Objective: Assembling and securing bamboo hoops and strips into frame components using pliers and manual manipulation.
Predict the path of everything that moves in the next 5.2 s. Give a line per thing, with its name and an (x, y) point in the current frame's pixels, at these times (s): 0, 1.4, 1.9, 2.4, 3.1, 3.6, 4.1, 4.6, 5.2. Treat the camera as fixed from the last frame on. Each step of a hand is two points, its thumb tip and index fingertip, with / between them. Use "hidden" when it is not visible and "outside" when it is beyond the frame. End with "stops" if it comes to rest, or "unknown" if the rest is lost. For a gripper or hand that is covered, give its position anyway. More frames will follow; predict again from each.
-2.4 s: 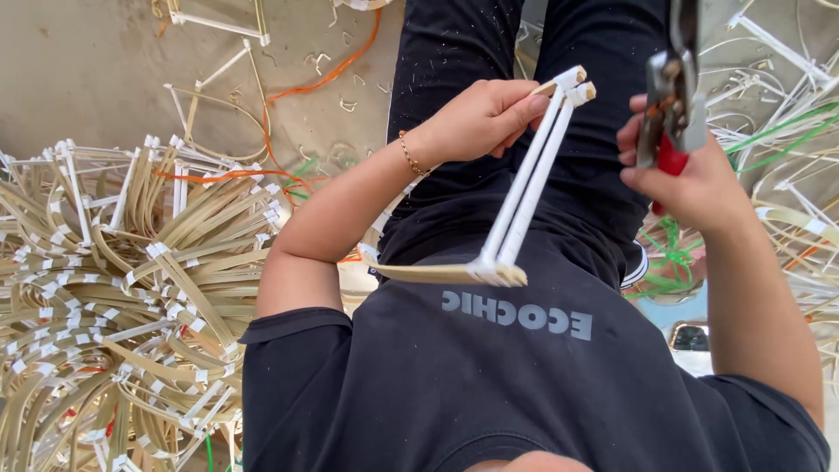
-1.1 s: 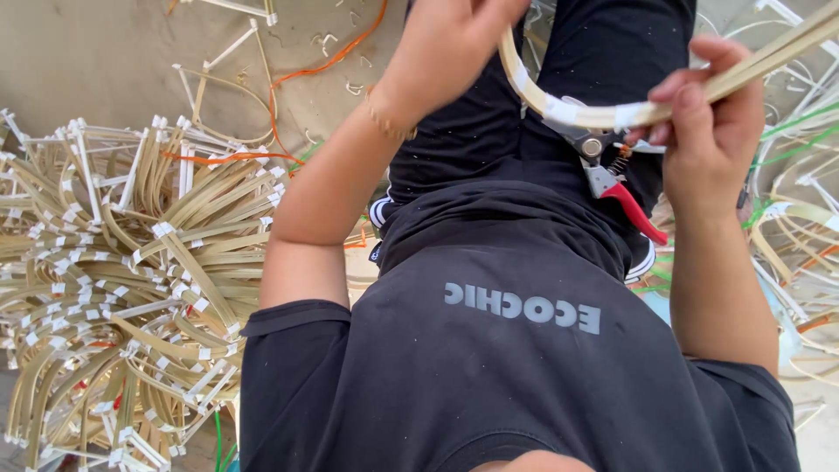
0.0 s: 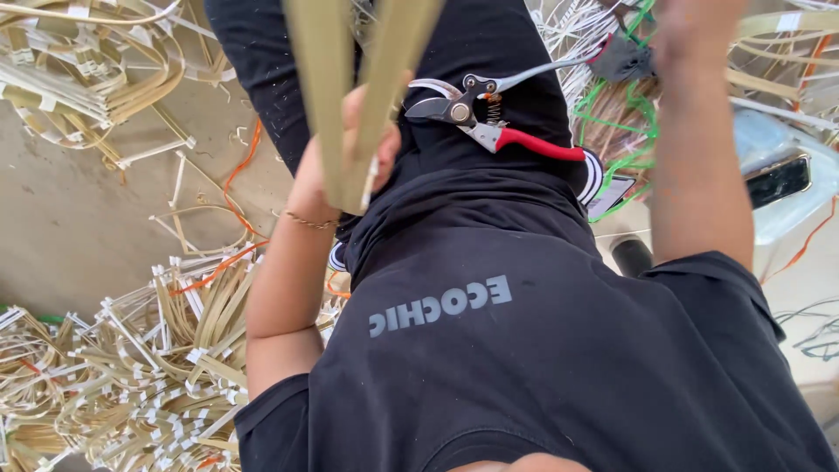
bamboo hoop frame with white crossbars: (354, 111) (370, 39) (357, 28) (363, 56) (315, 68) hidden hidden hidden hidden
bamboo hoop frame with white crossbars: hidden hidden hidden hidden hidden hidden hidden (370, 77) (367, 146)
dark work glove with red cuff: (623, 59) hidden (330, 48) (346, 26) outside (563, 57) stops
left hand: (384, 118)/(403, 89) (361, 133)/(363, 72) (350, 124)/(354, 75) (339, 135)/(341, 75) (279, 115)/(255, 79) (241, 90)/(165, 66) (306, 84)/(228, 50) (175, 79)/(174, 77) (203, 105)/(207, 103)
right hand: (598, 6)/outside outside (339, 87)/(334, 46) outside (378, 20)/outside outside outside (497, 49)/outside (413, 124)/(391, 95)

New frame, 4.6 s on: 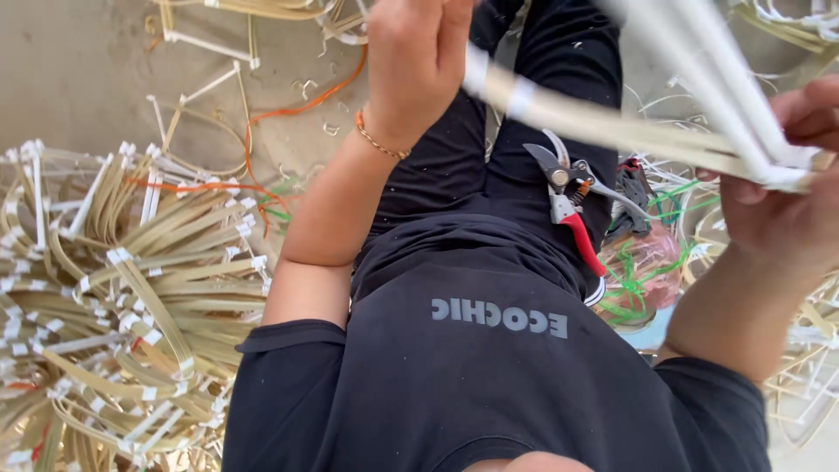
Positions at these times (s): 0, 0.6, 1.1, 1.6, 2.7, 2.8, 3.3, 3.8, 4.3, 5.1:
red-handled pruning shears: (569, 194) (569, 194) (569, 194) (569, 194) (596, 158) (612, 191) (601, 169) (581, 195) (591, 195) (569, 198)
bamboo hoop frame with white crossbars: (629, 111) (527, 152) (504, 159) (508, 152) (500, 163) (483, 223) (458, 205) (467, 261) (474, 268) (456, 133)
left hand: outside (433, 30)/(432, 31) (433, 25)/(437, 44) (428, 35)/(414, 32) (569, 126)/(601, 93) (562, 125)/(586, 106) (504, 78)/(533, 69) (538, 124)/(562, 104) (534, 132)/(558, 119) (465, 20)/(463, 41)
right hand: (732, 154)/(750, 100) (570, 161)/(566, 130) (526, 213)/(531, 170) (544, 198)/(549, 157) (541, 154)/(529, 130) (538, 181)/(538, 141) (601, 211)/(621, 161) (565, 242)/(570, 206) (574, 245)/(593, 167) (578, 228)/(597, 173)

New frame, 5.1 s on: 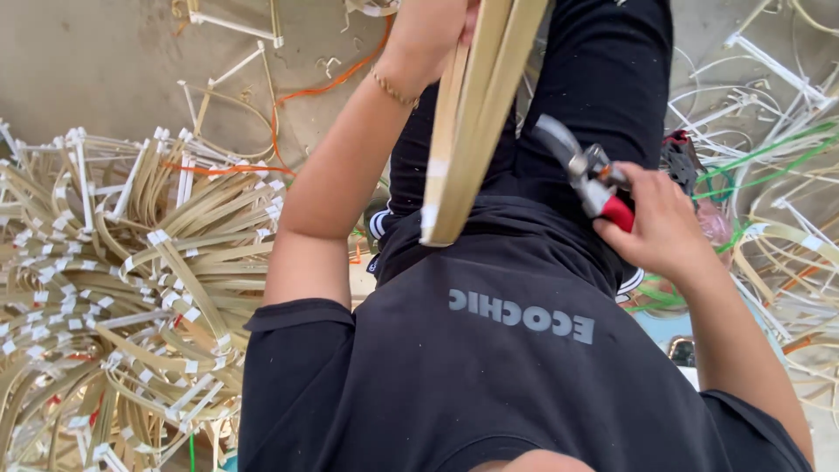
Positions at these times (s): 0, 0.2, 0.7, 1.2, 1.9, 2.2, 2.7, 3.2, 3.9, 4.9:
bamboo hoop frame with white crossbars: (472, 118) (555, 182) (637, 103) (691, 120) (583, 121) (520, 57) (583, 88) (592, 81) (530, 43) (543, 25)
dark work glove with red cuff: (679, 160) (679, 160) (679, 160) (679, 160) (679, 160) (697, 141) (692, 56) (528, 37) (495, 50) hidden
left hand: outside/(480, 18) (502, 1)/(494, 17) (538, 66)/(547, 29) (564, 140)/(591, 87) (565, 125)/(582, 110) (564, 111)/(589, 89) (527, 89)/(554, 61) (503, 71)/(521, 44) (498, 60)/(515, 42) (501, 73)/(522, 37)
right hand: (601, 219)/(624, 160) (589, 226)/(620, 152) (714, 108)/(715, 90) (728, 99)/(743, 49) unknown

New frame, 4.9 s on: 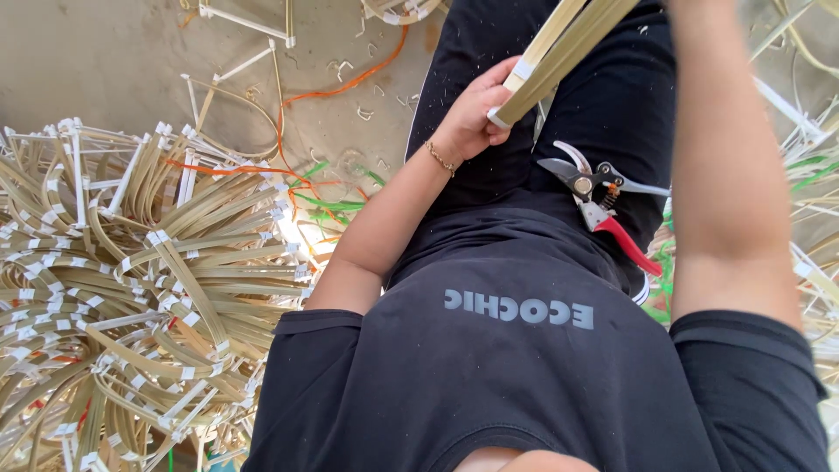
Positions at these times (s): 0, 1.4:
bamboo hoop frame with white crossbars: (557, 55) outside
left hand: (515, 97)/(536, 65) (503, 90)/(511, 38)

